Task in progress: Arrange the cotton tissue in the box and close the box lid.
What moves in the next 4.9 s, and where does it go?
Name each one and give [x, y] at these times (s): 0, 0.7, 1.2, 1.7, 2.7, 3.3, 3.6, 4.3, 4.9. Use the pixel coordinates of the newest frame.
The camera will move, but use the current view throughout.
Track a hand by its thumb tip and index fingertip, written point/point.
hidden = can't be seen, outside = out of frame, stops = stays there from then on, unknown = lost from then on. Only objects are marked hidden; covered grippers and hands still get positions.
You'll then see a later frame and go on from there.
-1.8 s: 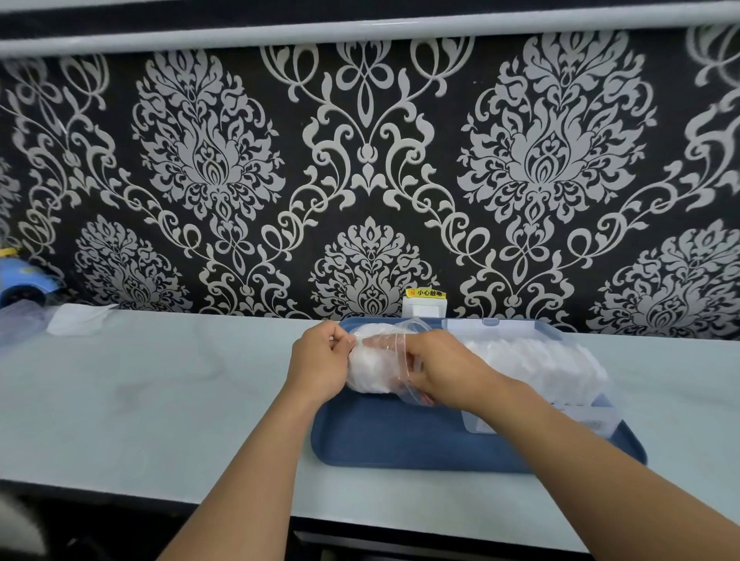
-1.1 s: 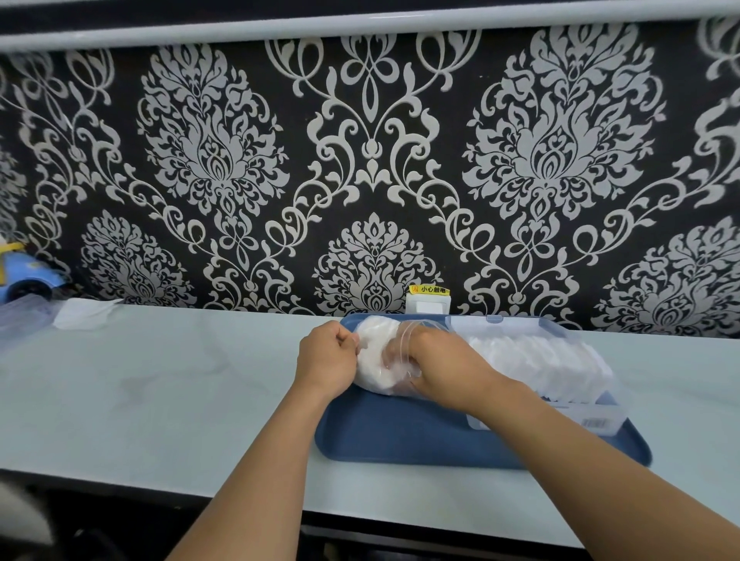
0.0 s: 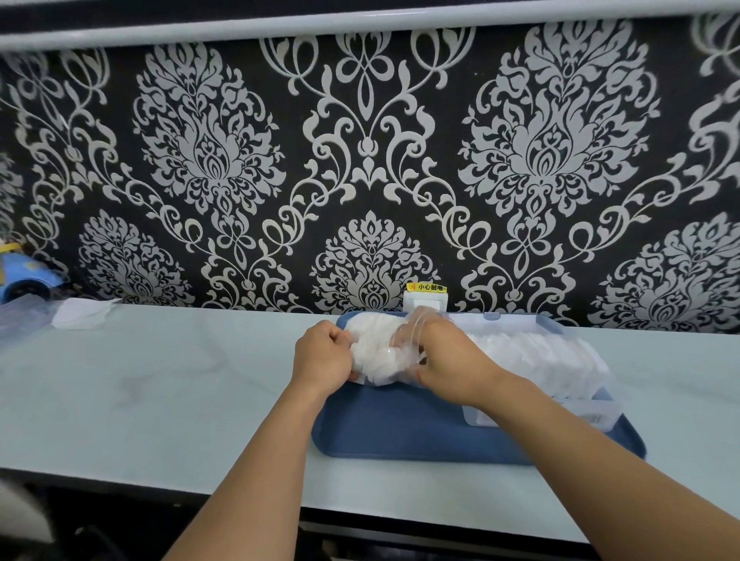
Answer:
clear plastic bag of cotton pads: [384, 348] [389, 345] [402, 350] [386, 346] stops
stack of white cotton pads: hidden [414, 352] [494, 337] [496, 318] [536, 343] [541, 348] [527, 335] [521, 322] [515, 316]
left hand: [345, 332]/[347, 346] [335, 329]/[341, 341] [352, 325]/[342, 343] [486, 274]/[483, 283] [517, 296]/[572, 335] [563, 319]/[566, 335] [538, 300]/[552, 311] [525, 318]/[556, 307] [527, 307]/[542, 302]
right hand: [391, 375]/[390, 354] [414, 357]/[406, 342] [496, 331]/[482, 327] [496, 311]/[477, 285] [517, 378]/[510, 290] [539, 373]/[522, 290] [540, 337]/[526, 297] [531, 331]/[514, 310] [522, 326]/[537, 339]

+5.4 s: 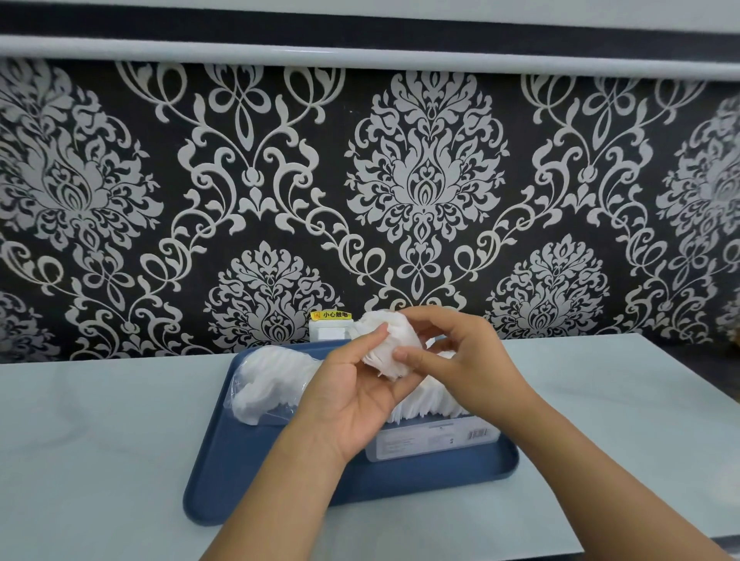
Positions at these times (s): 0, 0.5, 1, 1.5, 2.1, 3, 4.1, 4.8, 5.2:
stack of white cotton pads: [388, 342] [396, 344] [387, 347] [404, 375] [409, 371] [436, 351] [452, 394] hidden hidden
left hand: [400, 333]/[417, 327] [413, 342]/[424, 323] [360, 305]/[416, 321] [414, 330]/[440, 351] [435, 349]/[437, 337] [440, 365]/[439, 324] [430, 401]/[436, 394] [406, 400]/[418, 410] [244, 313]/[249, 296]
right hand: [396, 354]/[391, 320] [402, 339]/[394, 325] [385, 347]/[385, 340] [387, 401]/[391, 337] [396, 395]/[394, 313] [432, 337]/[421, 334] [462, 398]/[476, 368] [411, 387]/[468, 420] [356, 394]/[327, 399]

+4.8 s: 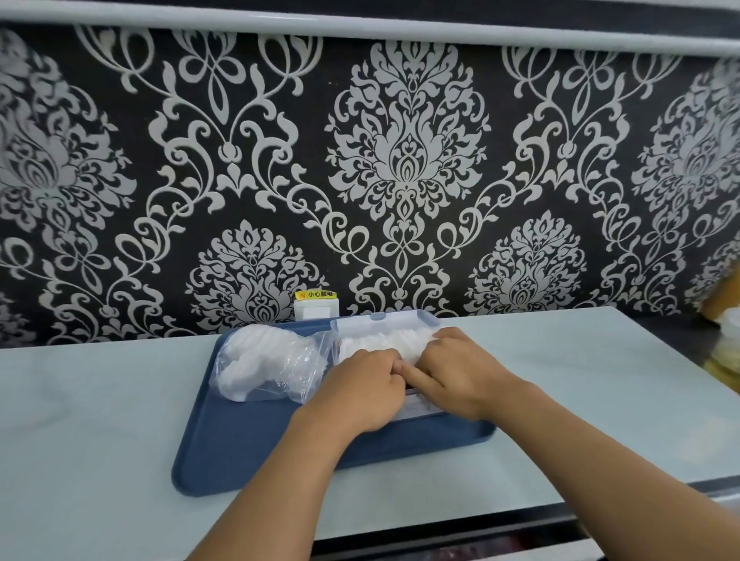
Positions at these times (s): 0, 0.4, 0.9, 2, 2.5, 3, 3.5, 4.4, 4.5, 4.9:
clear plastic bag of cotton pads: [269, 363] [269, 363] [275, 365] [285, 375] [280, 365] [262, 375] stops
stack of white cotton pads: hidden hidden hidden hidden [293, 364] [338, 329] [380, 316] [408, 343] [428, 339] [428, 368]
left hand: [390, 372]/[401, 382] [223, 288]/[228, 270] [233, 355]/[239, 363] [238, 346]/[252, 355] [203, 356]/[216, 359] [336, 301]/[342, 292] [390, 316]/[387, 295] [400, 336]/[397, 303] [400, 335]/[395, 315] [403, 375]/[413, 370]
right hand: [394, 359]/[449, 389] [340, 366]/[312, 372] [300, 373]/[331, 378] [282, 399]/[281, 390] [283, 375]/[304, 368] [340, 319]/[330, 317] [386, 303]/[380, 272] [399, 324]/[386, 332] [425, 319]/[425, 334] [415, 361]/[433, 354]

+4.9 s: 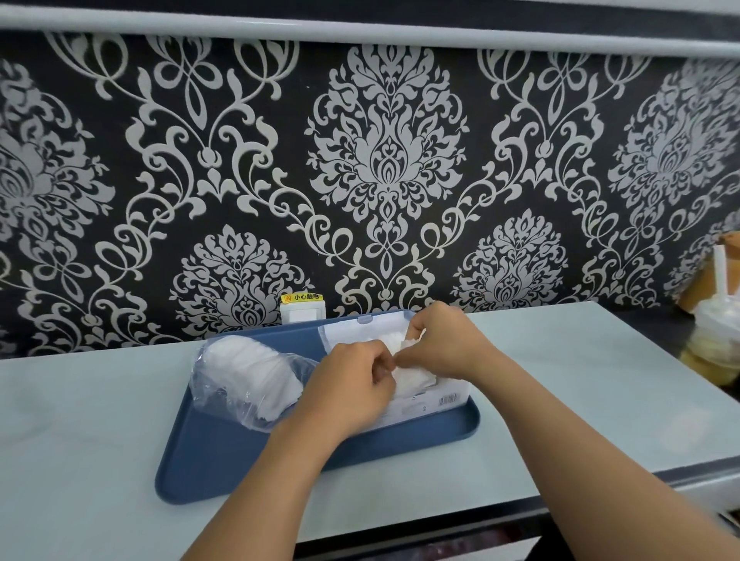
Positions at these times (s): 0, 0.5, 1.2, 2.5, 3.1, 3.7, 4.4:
clear plastic bag of cotton pads: [249, 381] [249, 381] [249, 381] [265, 378] [261, 380] [260, 383] [230, 371]
stack of white cotton pads: [412, 368] [395, 362] hidden hidden hidden hidden hidden
stack of white cotton pads: hidden hidden hidden hidden hidden [281, 400] [322, 326]
left hand: [386, 376]/[397, 371] [389, 377]/[388, 352] [401, 373]/[408, 382] [217, 341]/[226, 361] [211, 341]/[222, 355] [209, 339]/[221, 353] [305, 267]/[339, 290]
right hand: [399, 361]/[417, 354] [408, 368]/[412, 344] [366, 325]/[405, 377] [295, 379]/[258, 363] [302, 396]/[285, 379] [284, 413]/[275, 376] [333, 332]/[290, 310]

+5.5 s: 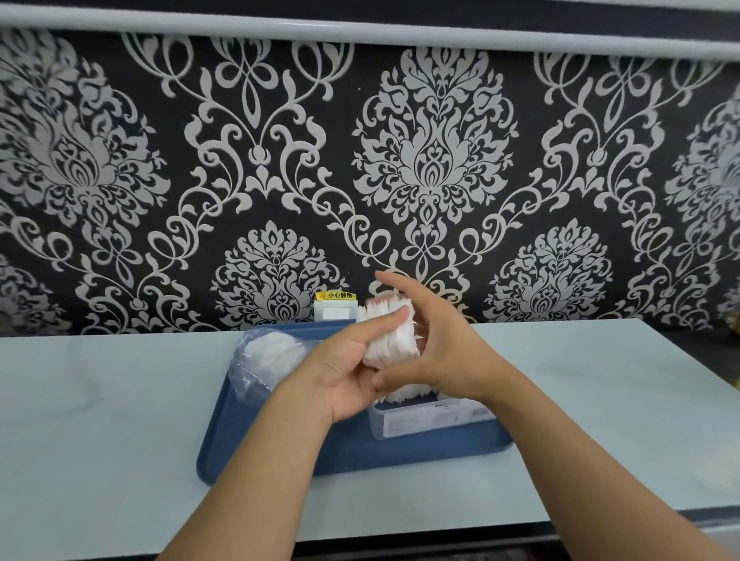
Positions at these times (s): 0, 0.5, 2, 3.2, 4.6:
clear plastic bag of cotton pads: [271, 362] [271, 362] [271, 362] [271, 362] [287, 379]
stack of white cotton pads: [390, 333] [390, 329] [410, 344] [436, 380] hidden
left hand: [416, 318]/[424, 325] [400, 325]/[422, 318] [409, 365]/[437, 344] [385, 390]/[411, 373] [253, 337]/[261, 361]
right hand: [379, 384]/[378, 277] [385, 362]/[387, 287] [413, 345]/[393, 319] [413, 381]/[437, 335] [318, 382]/[284, 364]

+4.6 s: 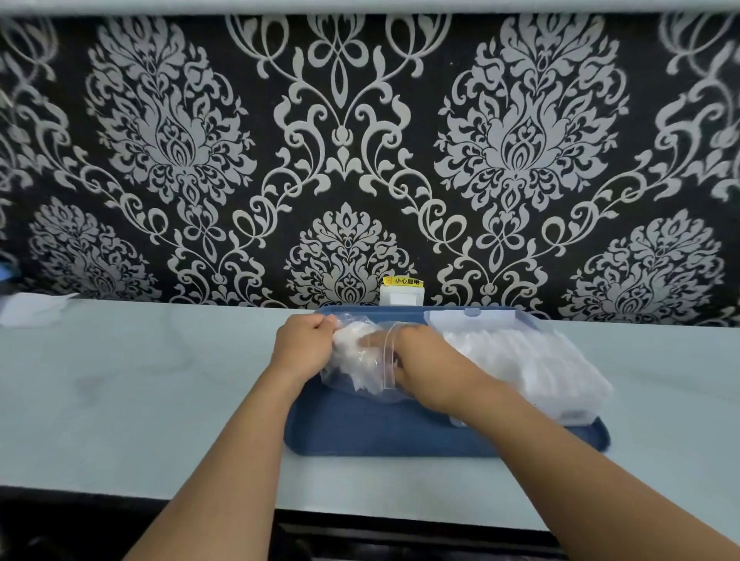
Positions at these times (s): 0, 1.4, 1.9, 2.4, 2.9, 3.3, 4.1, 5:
clear plastic bag of cotton pads: [363, 359] [387, 354] [378, 334] stops
stack of white cotton pads: hidden [420, 326] [487, 314] [475, 308] [485, 315] [484, 318] [492, 315] [490, 331]
left hand: [329, 316]/[336, 340] [366, 317]/[348, 329] [482, 271]/[505, 298] [503, 291]/[507, 299] [508, 304]/[522, 310] [511, 311]/[523, 317] [491, 287]/[520, 304] [503, 301]/[517, 320]
right hand: [394, 365]/[360, 344] [421, 342]/[418, 323] [503, 312]/[472, 305] [483, 356]/[484, 256] [479, 357]/[479, 286] [484, 350]/[476, 288] [489, 336]/[486, 280] [472, 369]/[467, 299]

